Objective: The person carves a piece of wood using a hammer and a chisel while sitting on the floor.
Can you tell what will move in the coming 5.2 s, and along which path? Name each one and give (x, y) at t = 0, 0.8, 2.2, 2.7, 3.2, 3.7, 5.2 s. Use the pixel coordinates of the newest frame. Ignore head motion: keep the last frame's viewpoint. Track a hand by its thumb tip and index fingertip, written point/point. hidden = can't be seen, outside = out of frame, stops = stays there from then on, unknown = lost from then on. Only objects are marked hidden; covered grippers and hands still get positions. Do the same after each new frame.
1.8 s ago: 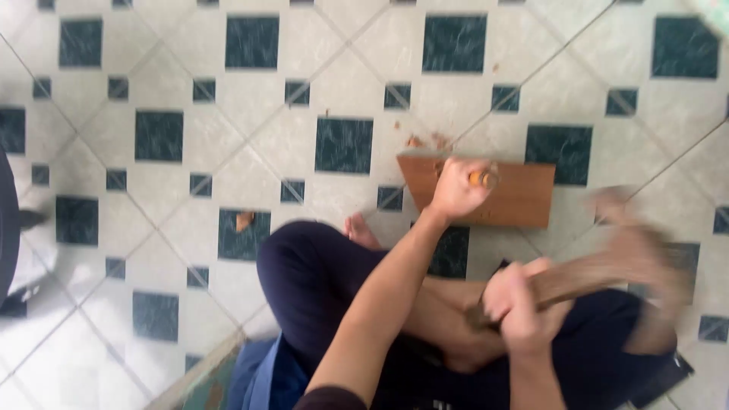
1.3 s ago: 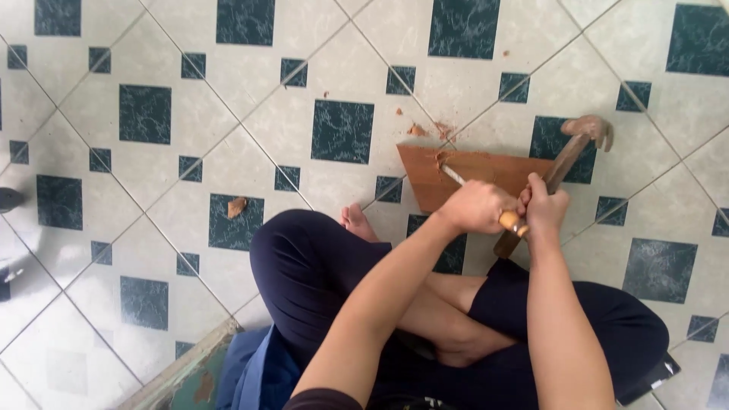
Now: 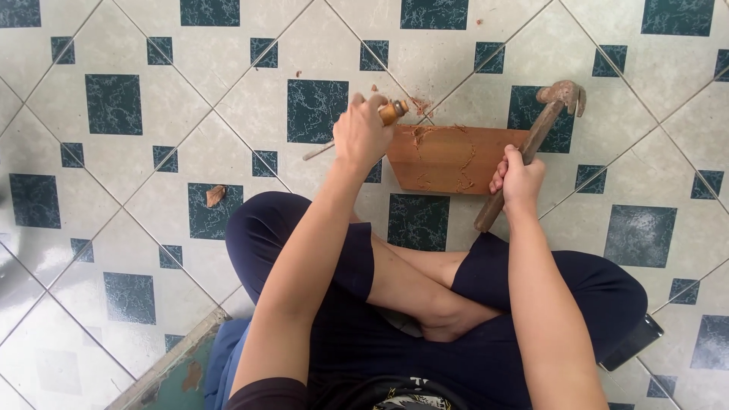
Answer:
claw hammer with wooden handle: (529, 150) (530, 149) (542, 164) (544, 185) (544, 230) (545, 180) (504, 160)
chisel with orange wooden handle: (357, 130) (371, 143) (382, 128) (363, 164) (333, 130) (387, 89) (390, 102)
reddish-brown wooden board: (458, 159) (459, 158) (466, 157) (463, 142) (463, 142) (463, 142) (459, 135)
left hand: (395, 120)/(383, 107) (427, 138)/(397, 126) (409, 128)/(403, 113) (385, 166)/(386, 152) (349, 112)/(358, 112) (401, 76)/(403, 73) (414, 65)/(403, 106)
right hand: (512, 145)/(505, 160) (511, 146)/(506, 158) (525, 154)/(511, 172) (536, 172)/(522, 182) (540, 217)/(524, 220) (536, 168)/(526, 189) (487, 149)/(487, 162)

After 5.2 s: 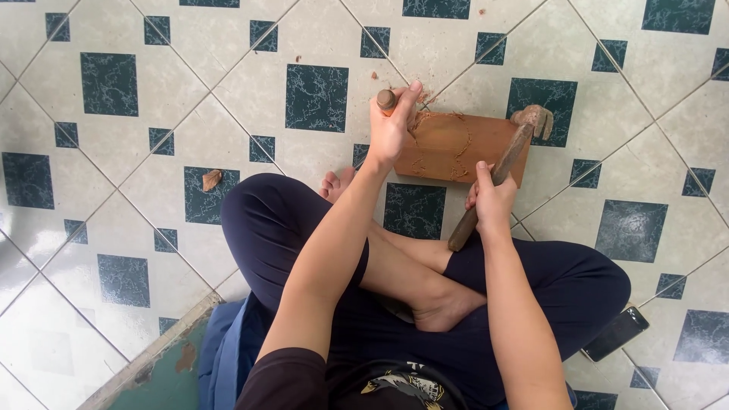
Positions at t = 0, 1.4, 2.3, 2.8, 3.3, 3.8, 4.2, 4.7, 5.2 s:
claw hammer with wooden handle: (500, 173) (482, 227) (594, 255) (508, 228) (525, 238) (492, 244) (561, 236) (498, 238) (530, 240)
chisel with orange wooden handle: (392, 116) (442, 136) (445, 142) (448, 146) (449, 146) (452, 148) (448, 147) stops
reddish-brown wooden board: (458, 148) (437, 145) stops
left hand: (417, 80)/(404, 120) (477, 131)/(466, 141) (472, 148)/(474, 143) (473, 155)/(474, 149) (473, 156)/(473, 151) (480, 157)/(478, 152) (474, 158)/(474, 151) (471, 158)/(470, 154) (467, 157)/(466, 154)
right hand: (484, 162)/(484, 174) (456, 229)/(454, 235) (539, 246)/(543, 250) (477, 236)/(477, 232) (486, 242)/(486, 242) (462, 243)/(462, 249) (525, 239)/(530, 226) (473, 239)/(472, 233) (494, 240)/(494, 245)

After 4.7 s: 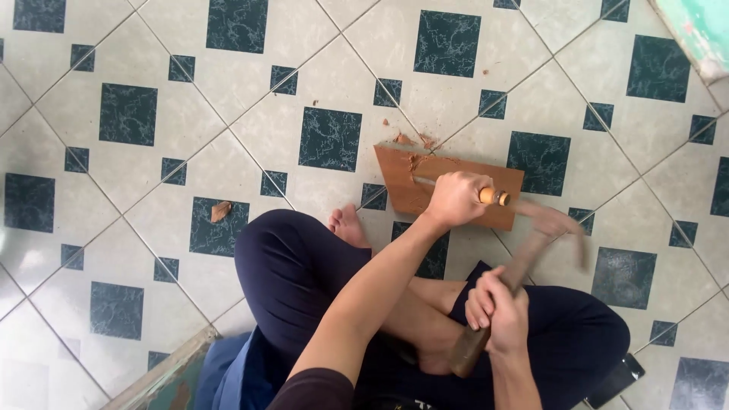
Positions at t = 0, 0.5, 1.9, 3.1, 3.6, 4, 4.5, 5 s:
claw hammer with wooden handle: (514, 277) (545, 280) (570, 266) (525, 187) stops
chisel with orange wooden handle: (460, 189) (457, 191) (455, 189) (437, 185) (437, 202) (439, 199) (440, 198) (408, 152)
left hand: (483, 200)/(482, 196) (479, 199)/(478, 196) (481, 194)/(470, 196) (463, 193)/(455, 203) (461, 226)/(451, 223) (468, 223)/(453, 217) (470, 220)/(453, 216) (439, 139)/(425, 166)
right hand: (488, 278)/(488, 272) (510, 279)/(511, 284) (544, 252)/(543, 289) (513, 180)/(508, 193) stops

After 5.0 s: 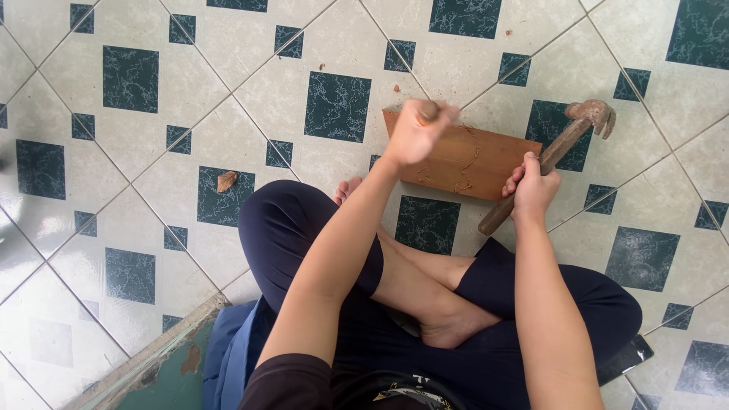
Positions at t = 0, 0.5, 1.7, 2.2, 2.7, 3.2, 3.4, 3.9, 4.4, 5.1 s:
claw hammer with wooden handle: (544, 163) (540, 248) (513, 263) (594, 271) (515, 262) (494, 263) (548, 229) (531, 166) (536, 171) (536, 170)
chisel with orange wooden handle: (421, 123) (461, 163) (466, 156) (463, 154) (465, 157) (462, 153) (457, 157) (469, 164) (471, 163) (376, 91)
left hand: (457, 109)/(440, 139) (492, 176)/(475, 176) (486, 171)/(491, 167) (483, 169)/(483, 167) (486, 171)/(486, 167) (479, 168)/(476, 164) (487, 172)/(470, 168) (493, 179)/(481, 177) (497, 177)/(487, 175) (410, 67)/(399, 95)
right hand: (532, 154)/(528, 166) (515, 242)/(512, 288) (483, 266)/(481, 261) (549, 274)/(553, 273) (486, 264)/(487, 263) (472, 257)/(473, 258) (529, 215)/(522, 257) (512, 155)/(509, 173) (533, 153)/(519, 171) (531, 155)/(520, 170)

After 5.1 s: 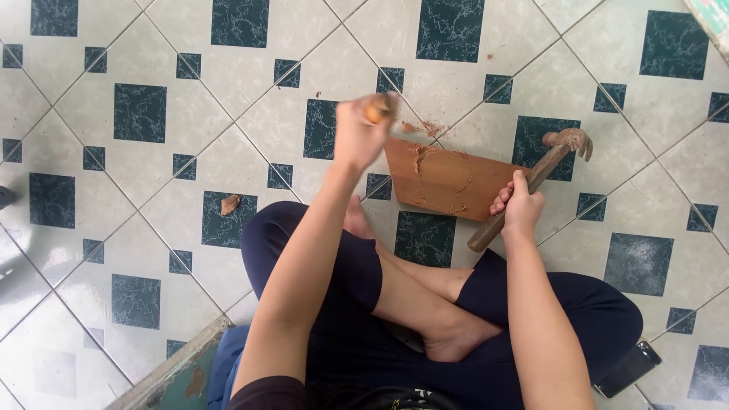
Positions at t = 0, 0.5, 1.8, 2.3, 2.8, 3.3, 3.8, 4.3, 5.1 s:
claw hammer with wooden handle: (529, 186) (525, 184) (525, 185) (526, 186) (524, 184) (524, 183) (523, 183) (523, 183) (584, 314)
chisel with orange wooden handle: (367, 120) (375, 167) (371, 161) (374, 154) (375, 144) (385, 150) (467, 185) (458, 175) (459, 169)
left hand: (398, 97)/(390, 123) (421, 168)/(389, 142) (424, 154)/(390, 136) (427, 148)/(395, 134) (416, 136)/(404, 131) (410, 154)/(407, 143) (495, 207)/(490, 199) (478, 192)/(473, 192) (475, 182)/(473, 185)
right hand: (522, 171)/(512, 186) (520, 169)/(511, 183) (521, 168)/(512, 183) (520, 169)/(512, 184) (518, 167)/(510, 181) (519, 167)/(510, 181) (519, 166)/(511, 182) (519, 168)/(510, 183) (554, 302)/(550, 310)

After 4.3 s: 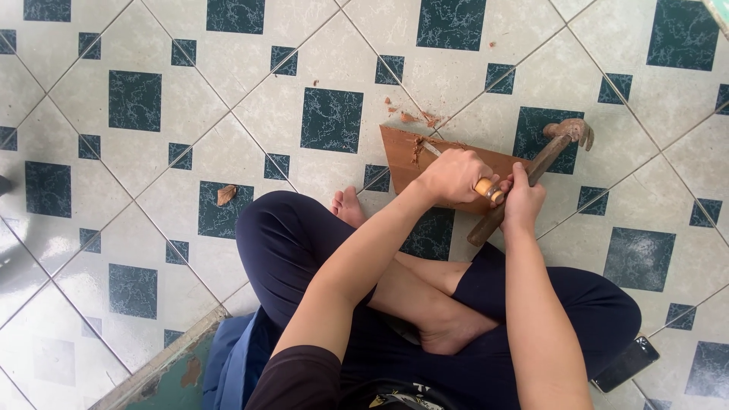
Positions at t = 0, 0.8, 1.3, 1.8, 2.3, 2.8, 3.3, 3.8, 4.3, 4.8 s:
claw hammer with wooden handle: (526, 179) (586, 309) (487, 264) (513, 274) (488, 270) (573, 293) (478, 267) (509, 260) (518, 183) (519, 184)
chisel with orange wooden handle: (460, 170) (462, 164) (457, 164) (456, 171) (464, 168) (454, 168) (457, 168) (453, 165) (456, 175) (412, 128)
left hand: (480, 187)/(475, 188) (477, 177)/(475, 180) (475, 178)/(472, 177) (480, 186)/(472, 183) (480, 183)/(478, 181) (473, 182)/(467, 181) (476, 184)/(470, 182) (470, 179)/(466, 179) (478, 191)/(471, 188) (440, 114)/(423, 136)
right hand: (522, 164)/(513, 179) (556, 296)/(551, 304) (472, 258)/(472, 260) (494, 263)/(488, 299) (471, 262)/(469, 260) (532, 280)/(536, 284) (462, 261)/(462, 268) (486, 259)/(487, 261) (504, 165)/(498, 186) (510, 168)/(496, 194)

